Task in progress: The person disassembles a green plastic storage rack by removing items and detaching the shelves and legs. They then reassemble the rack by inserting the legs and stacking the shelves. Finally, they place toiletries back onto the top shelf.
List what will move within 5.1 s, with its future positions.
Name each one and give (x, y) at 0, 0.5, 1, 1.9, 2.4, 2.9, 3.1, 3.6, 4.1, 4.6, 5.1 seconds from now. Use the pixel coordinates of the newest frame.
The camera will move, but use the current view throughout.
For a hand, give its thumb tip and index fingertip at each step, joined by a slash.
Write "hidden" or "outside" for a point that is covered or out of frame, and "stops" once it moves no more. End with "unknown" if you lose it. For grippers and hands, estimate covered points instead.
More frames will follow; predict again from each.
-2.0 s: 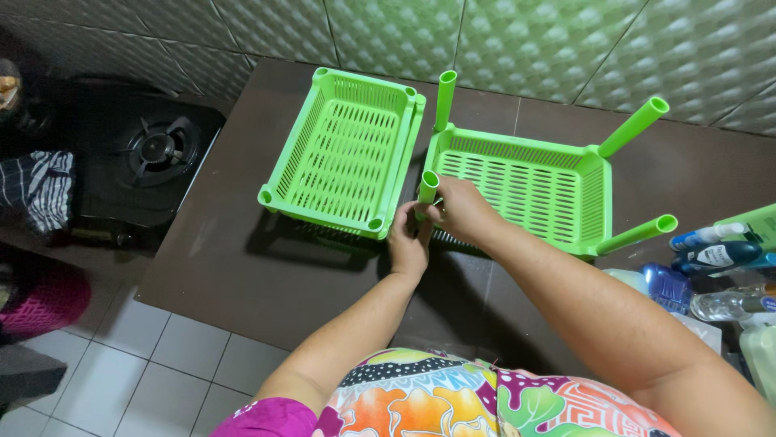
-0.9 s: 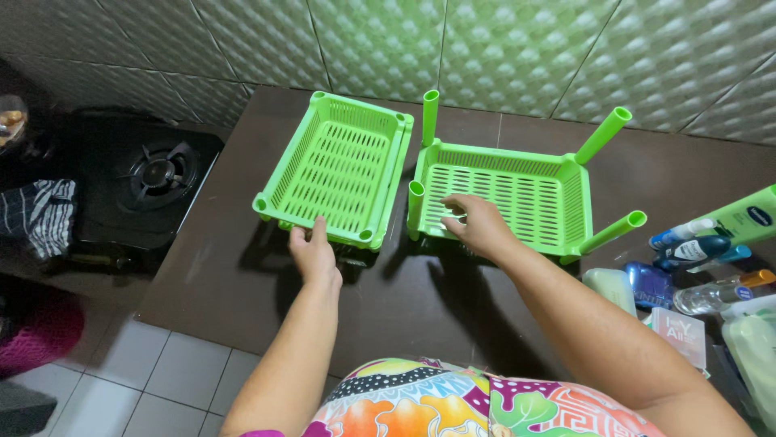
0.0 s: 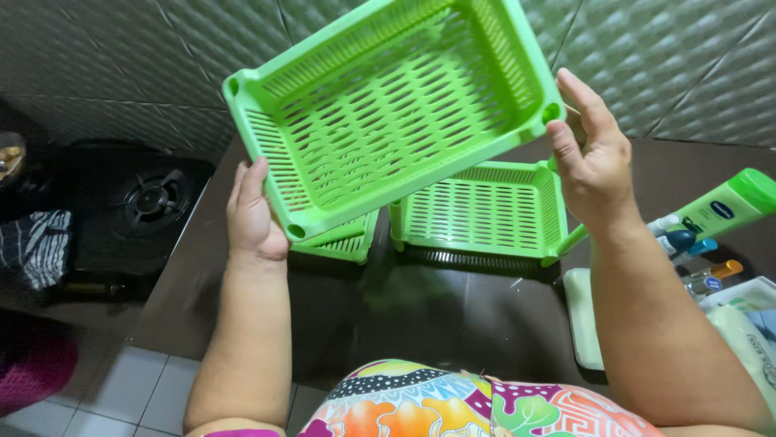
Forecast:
green slotted basket shelf with corner holes: (390, 112) (515, 141) (506, 161) (497, 155) (502, 158) (506, 159) (503, 161) (501, 160) (502, 163) (504, 166) (500, 172)
left hand: (262, 159)/(270, 144) (380, 113)/(388, 104) (405, 114)/(413, 106) (396, 109)/(413, 108) (393, 101)/(419, 104) (404, 98)/(419, 101) (405, 102)/(419, 109) (404, 96)/(419, 101) stops
right hand: (555, 123)/(569, 77) (651, 182)/(655, 143) (637, 177)/(633, 143) (624, 176)/(623, 142) (627, 176)/(624, 144) (630, 179)/(628, 146) (629, 178)/(628, 149) (625, 181)/(635, 147) (622, 192)/(635, 186) (609, 90)/(596, 106) (600, 105)/(606, 121)

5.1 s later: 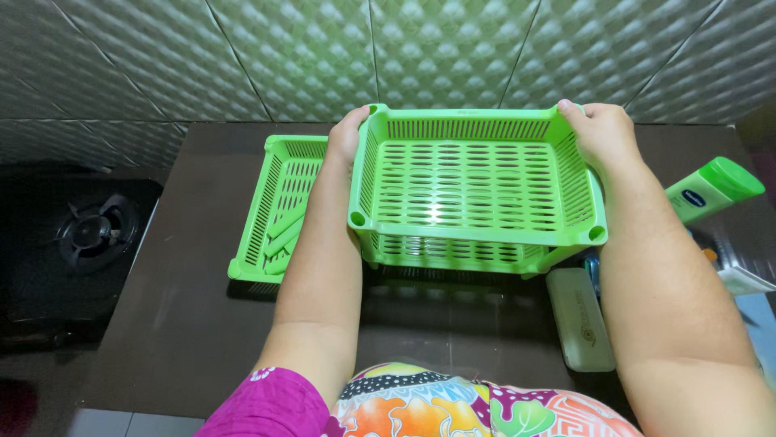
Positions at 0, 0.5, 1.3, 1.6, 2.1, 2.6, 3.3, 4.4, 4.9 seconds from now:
green slotted basket shelf with corner holes: (470, 177) (470, 181) (472, 178) (475, 182) (457, 182) (457, 188) (475, 187) stops
green plastic tube leg: (286, 222) (286, 222) (286, 222) (286, 222) (286, 222) (286, 222) (286, 222) (310, 206) (331, 76)
left hand: (364, 106)/(379, 109) (364, 110)/(378, 117) (371, 108)/(377, 110) (510, 105)/(500, 84) (584, 125)/(565, 114) (588, 125)/(564, 111) (381, 199)/(373, 169) (311, 223)/(298, 212) (347, 93)/(336, 73)
right hand: (562, 106)/(568, 121) (556, 128)/(569, 122) (564, 110)/(557, 113) (575, 123)/(545, 124) (571, 127)/(537, 130) (573, 148)/(566, 135) (556, 189)/(574, 159) (543, 208)/(552, 179) (538, 216)/(546, 187)

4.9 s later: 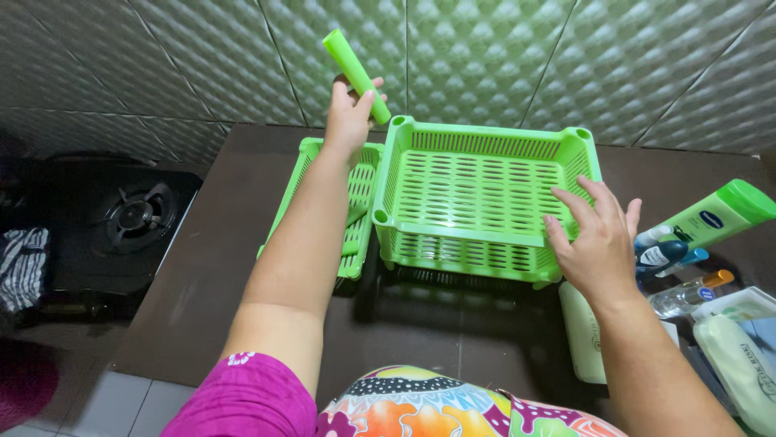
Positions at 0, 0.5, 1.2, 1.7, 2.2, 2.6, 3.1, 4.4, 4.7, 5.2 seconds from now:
green plastic tube leg: (356, 76) (388, 77) (392, 80) (399, 81) stops
green plastic tube leg: hidden hidden hidden (346, 211) (314, 152) (519, 137) (642, 95) (612, 93) stops
green plastic tube leg: (356, 212) (356, 212) (356, 212) (353, 214) (305, 161) (486, 141) (452, 177) (459, 170) (535, 180) (661, 205)
left hand: (370, 95)/(361, 76) (396, 99)/(391, 81) (397, 115)/(396, 98) (344, 232)/(334, 209) (321, 169)/(301, 152) (483, 162)/(489, 125) (444, 156)/(458, 147) (454, 171)/(449, 134) (519, 212)/(499, 138) (524, 247)/(515, 179)
right hand: (546, 221)/(556, 193) (545, 224)/(554, 196) (545, 224)/(550, 199) (547, 221)/(550, 199) (543, 214)/(553, 185) (485, 156)/(498, 106) (663, 85)/(700, 47) (595, 106)/(660, 39) (522, 197)/(515, 182) (639, 203)/(639, 196)

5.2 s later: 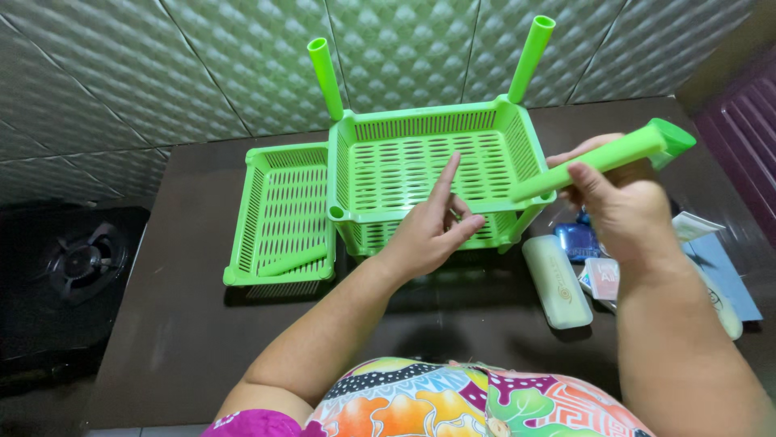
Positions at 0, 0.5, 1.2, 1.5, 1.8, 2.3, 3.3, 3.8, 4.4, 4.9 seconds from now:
green slotted basket shelf with capped corners: (287, 212) (287, 212) (287, 212) (287, 212) (287, 212) (287, 212) (287, 212) (292, 213) (197, 199) (160, 139)
green plastic tube leg: (587, 164) (593, 160) (576, 163) (578, 164) (575, 165) (574, 165) (575, 164) (571, 162) (580, 160) (592, 220)
green plastic tube leg: (292, 260) (292, 260) (297, 253) (249, 188) (247, 205) (272, 212) (307, 195) (323, 226) stops
left hand: (479, 225)/(460, 159) (325, 258)/(332, 246) (298, 257)/(298, 245) (280, 182)/(280, 161) (304, 182)/(303, 158) (331, 196)/(318, 175) (333, 202)/(318, 183) (307, 262)/(294, 269) (190, 285)/(172, 277) (43, 266)/(34, 227)
right hand: (575, 163)/(574, 155) (569, 162)/(586, 159) (553, 169)/(570, 168) (541, 196)/(559, 175) (540, 201)/(556, 180) (540, 202)/(555, 182) (540, 194)/(555, 180) (540, 191)/(554, 178) (547, 193)/(563, 174) (584, 150)/(628, 71)

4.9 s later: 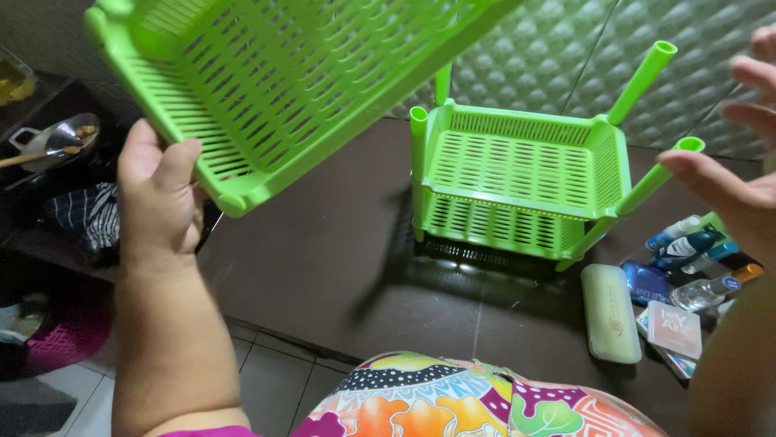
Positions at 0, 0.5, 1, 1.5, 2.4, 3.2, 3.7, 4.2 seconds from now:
green slotted basket shelf with capped corners: (297, 67) (577, 35) (558, 76) (545, 102) stops
left hand: (196, 139)/(196, 112) (415, 18)/(419, 23) (431, 40)/(447, 32) (413, 24)/(446, 40) (405, 16)/(437, 35) (421, 47)/(436, 36) (428, 45)/(448, 38) (407, 28)/(432, 33)
right hand: (666, 169)/(735, 94) (712, 114)/(745, 70) (700, 139)/(721, 117) (668, 167)/(686, 137) (692, 161)/(728, 109) (682, 172)/(728, 114) (682, 172)/(729, 118) (683, 172)/(735, 119)

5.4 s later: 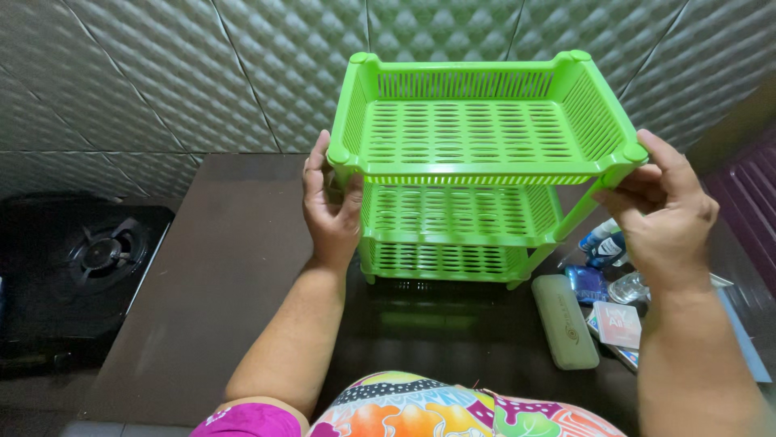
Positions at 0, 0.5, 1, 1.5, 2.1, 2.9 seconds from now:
green slotted basket shelf with capped corners: (473, 121) (468, 121) (468, 123) (473, 131) (473, 141) (461, 115)
left hand: (356, 176)/(326, 138) (350, 172)/(323, 149) (295, 116)/(302, 94) (359, 49)/(376, 66) (353, 62)/(364, 68) (342, 231)/(366, 224)
right hand: (600, 192)/(636, 137) (602, 173)/(631, 140) (685, 112)/(677, 80) (577, 53)/(560, 75) (574, 62)/(555, 74) (561, 234)/(534, 217)

